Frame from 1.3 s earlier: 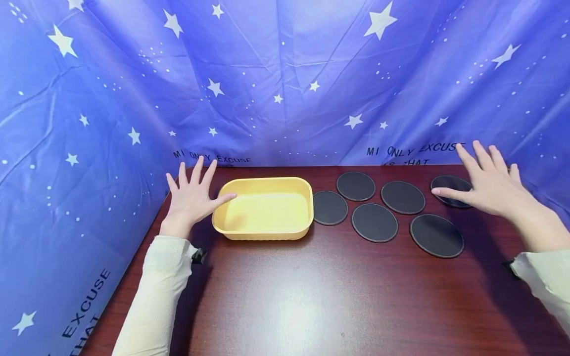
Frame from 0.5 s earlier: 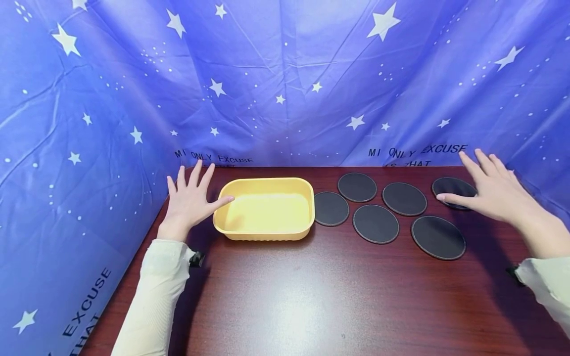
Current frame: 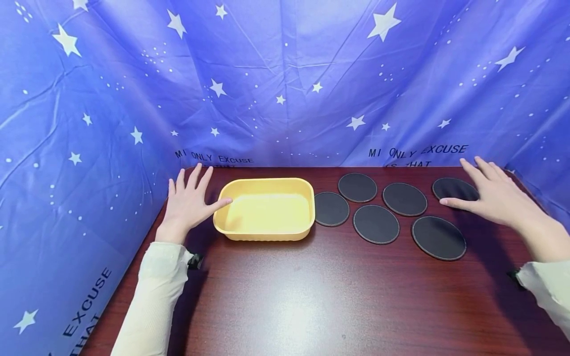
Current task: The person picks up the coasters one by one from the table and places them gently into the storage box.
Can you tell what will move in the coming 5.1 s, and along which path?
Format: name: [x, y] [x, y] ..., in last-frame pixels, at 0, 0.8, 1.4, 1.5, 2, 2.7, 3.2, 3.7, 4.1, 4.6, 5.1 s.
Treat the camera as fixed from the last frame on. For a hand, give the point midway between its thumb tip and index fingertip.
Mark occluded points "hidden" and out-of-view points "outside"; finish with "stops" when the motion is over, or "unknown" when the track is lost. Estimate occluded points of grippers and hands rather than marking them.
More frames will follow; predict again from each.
round black coaster: [439, 238] [439, 238] [439, 238] [439, 238] [439, 238] [439, 238] [439, 238] [439, 238] [435, 237] [425, 235] [422, 234]
left hand: [223, 183] [220, 190] [222, 196] [222, 198] [225, 204] [227, 210] stops
right hand: [460, 178] [461, 190] [462, 202] [462, 203] [462, 210] [464, 214] [461, 218] [464, 228] [464, 231] [456, 228] [455, 227]

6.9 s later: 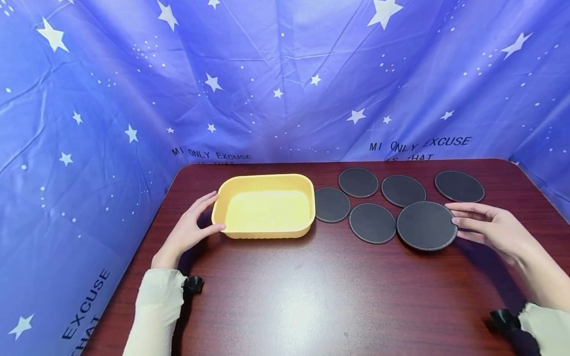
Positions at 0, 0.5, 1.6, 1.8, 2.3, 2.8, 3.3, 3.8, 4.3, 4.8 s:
round black coaster: [427, 225] [413, 217] [378, 196] [370, 194] [349, 193] [328, 196] [310, 198] [289, 199] [266, 201] [251, 209]
right hand: [458, 215] [444, 206] [407, 189] [399, 187] [376, 185] [354, 187] [334, 189] [314, 190] [288, 191] [270, 199]

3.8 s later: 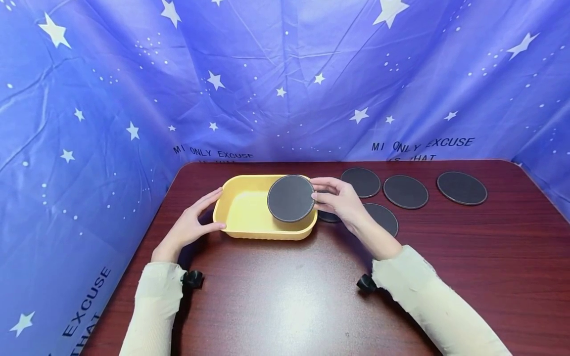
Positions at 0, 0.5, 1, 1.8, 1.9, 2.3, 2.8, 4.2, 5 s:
round black coaster: [291, 199] [268, 200] [253, 208] [251, 216] stops
right hand: [316, 189] [290, 190] [272, 198] [270, 206] [269, 207] [268, 209] [271, 201] [314, 193] [358, 195]

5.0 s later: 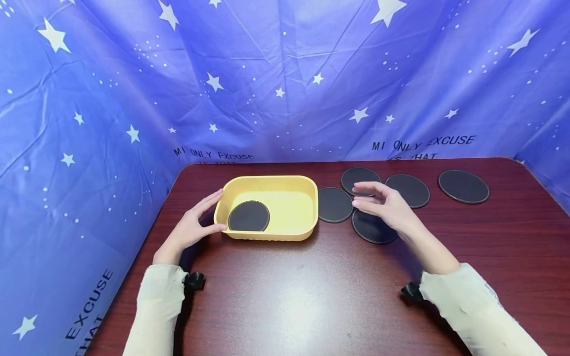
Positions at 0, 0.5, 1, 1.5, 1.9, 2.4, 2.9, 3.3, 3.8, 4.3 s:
right hand: [358, 195] [377, 197] [393, 201] [401, 206] [401, 210] [400, 213] [402, 214] [403, 213] [401, 218] [397, 220]

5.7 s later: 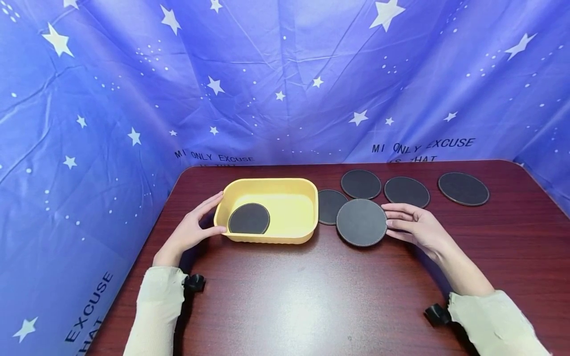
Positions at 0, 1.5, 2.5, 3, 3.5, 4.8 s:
round black coaster: [362, 222] [352, 213] [327, 209] [314, 206] [301, 204] [257, 207]
right hand: [390, 217] [382, 207] [356, 202] [342, 199] [328, 197] [280, 198]

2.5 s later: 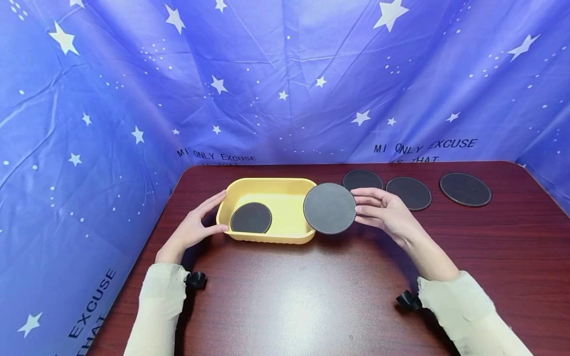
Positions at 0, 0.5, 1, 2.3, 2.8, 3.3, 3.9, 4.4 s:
round black coaster: [330, 209] [316, 205] [303, 203] [259, 206] [256, 214] [256, 217] [251, 219] [250, 219]
right hand: [358, 202] [344, 198] [330, 196] [282, 197] [273, 205] [274, 211] stops

